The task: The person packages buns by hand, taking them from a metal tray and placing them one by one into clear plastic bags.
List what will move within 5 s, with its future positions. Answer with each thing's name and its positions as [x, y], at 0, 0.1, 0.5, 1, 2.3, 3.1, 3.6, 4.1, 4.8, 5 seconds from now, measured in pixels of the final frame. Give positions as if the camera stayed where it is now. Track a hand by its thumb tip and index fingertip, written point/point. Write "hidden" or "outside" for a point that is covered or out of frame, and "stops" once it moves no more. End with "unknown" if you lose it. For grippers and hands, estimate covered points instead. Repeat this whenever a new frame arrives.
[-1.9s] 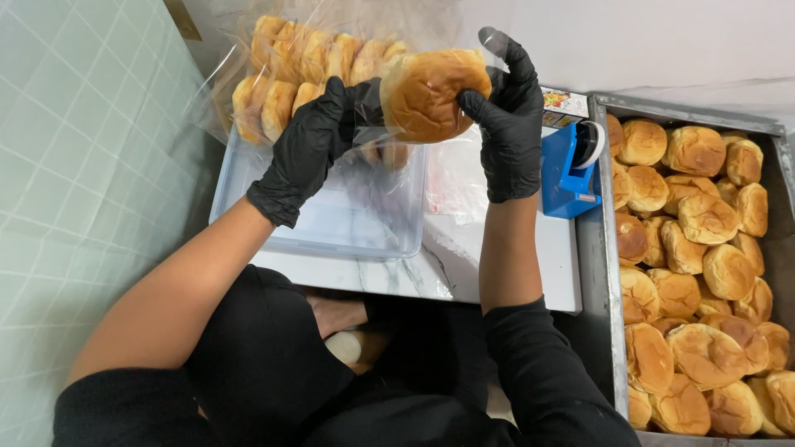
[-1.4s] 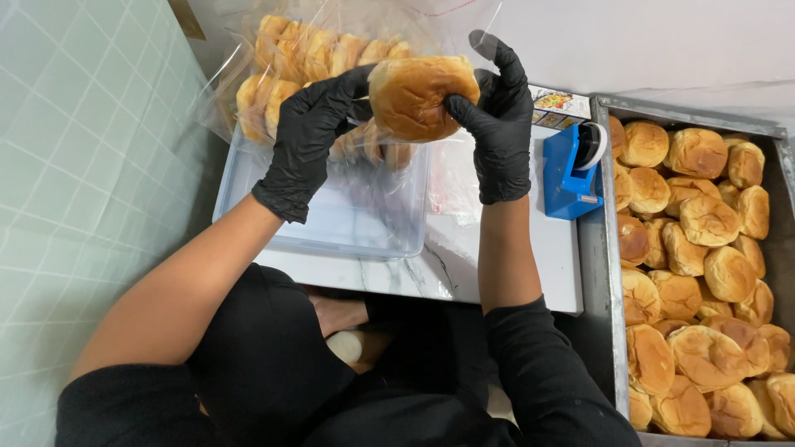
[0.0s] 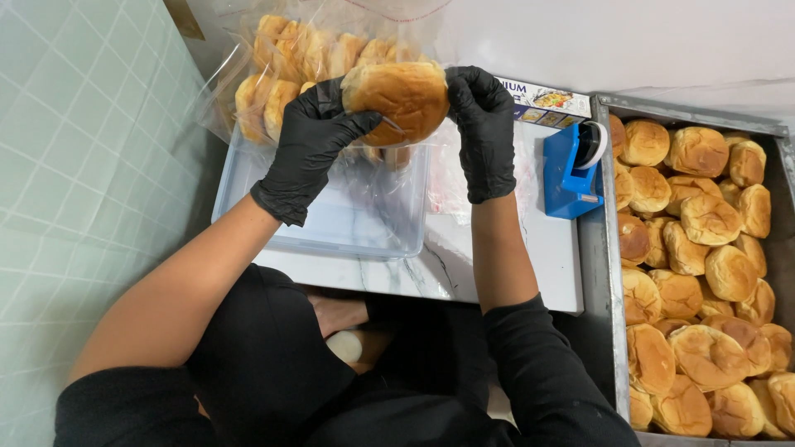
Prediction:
golden bun: [396, 103] [396, 102] [395, 105] [391, 103] [425, 88] [438, 82] [393, 105] stops
clear plastic bag: [395, 79] [395, 80] [396, 82] [394, 81] [430, 64] [447, 56] [392, 76] [390, 84] stops
left hand: [379, 116]/[367, 102] [378, 115]/[369, 92] [379, 119]/[370, 88] [378, 115]/[364, 77] [368, 104]/[358, 93] [356, 106]/[354, 110] [379, 118]/[363, 85] [373, 122]/[364, 98] [379, 120]/[358, 96] [382, 121]/[360, 98]
right hand: [453, 81]/[449, 75] [454, 79]/[446, 74] [448, 94]/[453, 86] [453, 93]/[458, 86] [447, 104]/[470, 83] [458, 100]/[480, 81] [417, 116]/[440, 71] [450, 82]/[454, 77] [431, 112]/[442, 91] [438, 107]/[446, 97]

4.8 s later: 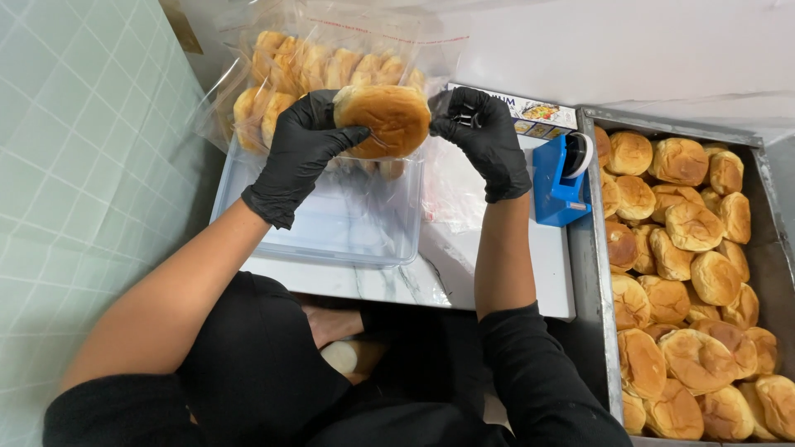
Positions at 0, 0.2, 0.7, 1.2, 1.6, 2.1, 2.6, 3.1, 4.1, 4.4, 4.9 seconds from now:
golden bun: [383, 120] [384, 120] [392, 131] [393, 148] [400, 150] [429, 127] [436, 122] [429, 130] [384, 116] [386, 121] [394, 131]
clear plastic bag: [384, 96] [385, 96] [394, 108] [391, 127] [398, 128] [433, 105] [442, 100] [433, 108] [386, 92] [391, 97] [397, 106]
left hand: [374, 130]/[354, 107] [377, 131]/[356, 109] [374, 142]/[368, 114] [338, 94]/[355, 81] [328, 86]/[347, 65] [378, 132]/[372, 120] [391, 167]/[380, 151] [384, 164]/[384, 126] [356, 123]/[340, 109] [359, 128]/[344, 111] [366, 134]/[354, 109]
right hand: [424, 123]/[434, 103] [431, 118]/[439, 109] [417, 144]/[417, 83] [405, 151]/[406, 108] [413, 151]/[413, 108] [445, 128]/[457, 82] [454, 123]/[469, 76] [445, 131]/[460, 79] [436, 134]/[435, 121] [441, 109]/[448, 106] [417, 156]/[425, 66]

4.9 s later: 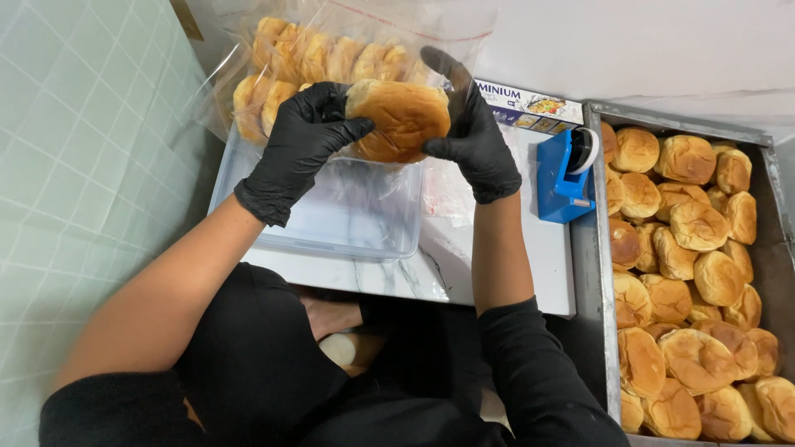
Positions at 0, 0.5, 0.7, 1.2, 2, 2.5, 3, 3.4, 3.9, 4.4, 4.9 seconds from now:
golden bun: [397, 122] [395, 135] [382, 141] [326, 158] [268, 183] [245, 173] [247, 175] [240, 191] [245, 185] [235, 178] [232, 179]
clear plastic bag: [401, 97] [397, 114] [380, 122] [326, 142] [259, 170] [235, 157] [240, 162] [234, 177] [240, 178] [230, 176] [227, 178]
left hand: [369, 125]/[357, 98] [355, 96]/[361, 73] [336, 88]/[347, 75] [296, 116]/[304, 103] [244, 207]/[252, 200] [214, 187]/[198, 203] [212, 198]/[219, 187] [205, 205]/[218, 171] [227, 201]/[221, 159] [248, 216]/[207, 146] [227, 174]/[196, 179]
right hand: [421, 148]/[431, 56] [411, 144]/[428, 95] [397, 149]/[406, 82] [383, 110]/[384, 105] [264, 110]/[260, 107] [239, 95]/[233, 89] [253, 106]/[241, 102] [246, 94]/[233, 73] [272, 200]/[280, 192] [254, 205]/[266, 195] [251, 186]/[259, 179]

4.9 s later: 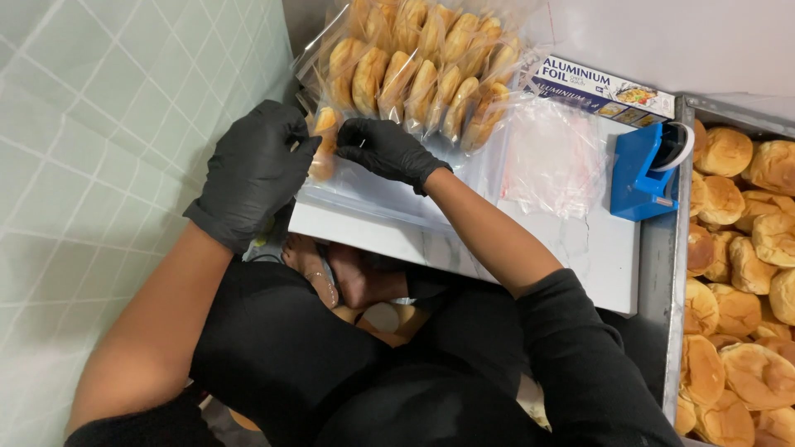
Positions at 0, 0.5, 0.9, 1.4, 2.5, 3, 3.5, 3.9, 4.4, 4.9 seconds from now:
clear plastic bag: hidden hidden hidden hidden [591, 147] [564, 145] [525, 142] [516, 142] [498, 155] [505, 163]
left hand: [327, 137]/[297, 140] [336, 112]/[342, 79] [442, 210]/[474, 209] [424, 252]/[444, 226] [547, 171]/[560, 148] [507, 150]/[527, 125] [516, 135]/[521, 110] [480, 105]/[489, 73] [488, 127]/[487, 123] [512, 129]/[504, 126]
right hand: [335, 151]/[342, 145] [452, 153]/[440, 152] [710, 192]/[696, 182] outside/[792, 202] [579, 132]/[597, 117] [526, 133]/[560, 113] [541, 129]/[540, 112] [536, 151]/[531, 148] [513, 137]/[519, 132] [517, 139]/[521, 144]

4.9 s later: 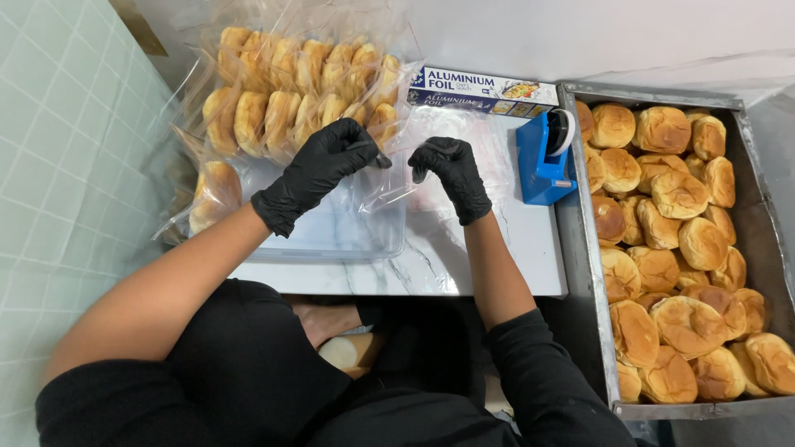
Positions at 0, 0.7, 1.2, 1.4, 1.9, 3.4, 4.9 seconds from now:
golden bun: [702, 245] [702, 245] [702, 245] [702, 245] [702, 245] [700, 239] [728, 200]
clear plastic bag: [386, 181] [396, 187] [397, 189] [394, 187] [400, 187] [397, 221] [396, 221]
left hand: [385, 148]/[379, 146] [376, 167]/[373, 178] [366, 154]/[366, 168] [374, 162]/[372, 163] [375, 167]/[367, 171] [350, 169]/[372, 162] [344, 169]/[368, 164]
right hand: [406, 153]/[411, 157] [428, 164]/[424, 142] [430, 164]/[426, 157] [424, 161]/[423, 155] [427, 153]/[427, 149] [718, 237]/[729, 233] [721, 210]/[735, 204]

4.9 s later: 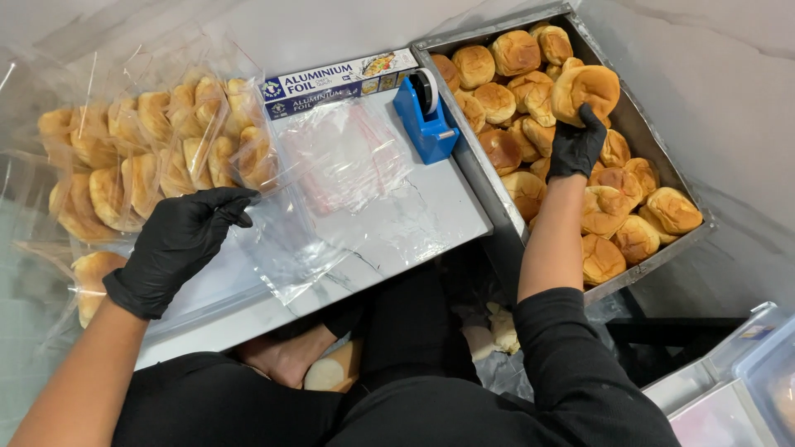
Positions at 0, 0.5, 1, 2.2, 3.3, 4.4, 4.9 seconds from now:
golden bun: [585, 94] [549, 89] [369, 73] [255, 138] [272, 172] [270, 144] [257, 162]
clear plastic bag: [293, 236] [293, 243] [305, 217] [275, 203] [282, 206] [274, 190] [268, 188]
left hand: [226, 208]/[250, 194] [233, 207]/[257, 194] [239, 203]/[259, 201] [232, 182]/[242, 181] [227, 167]/[232, 167] [255, 198]/[262, 164] [241, 174]/[250, 155]
right hand: [583, 105]/[592, 95] [567, 90]/[542, 84] [389, 70]/[404, 18] [288, 164]/[266, 121] [279, 169]/[272, 155] [285, 131]/[281, 113] [267, 144]/[263, 132]

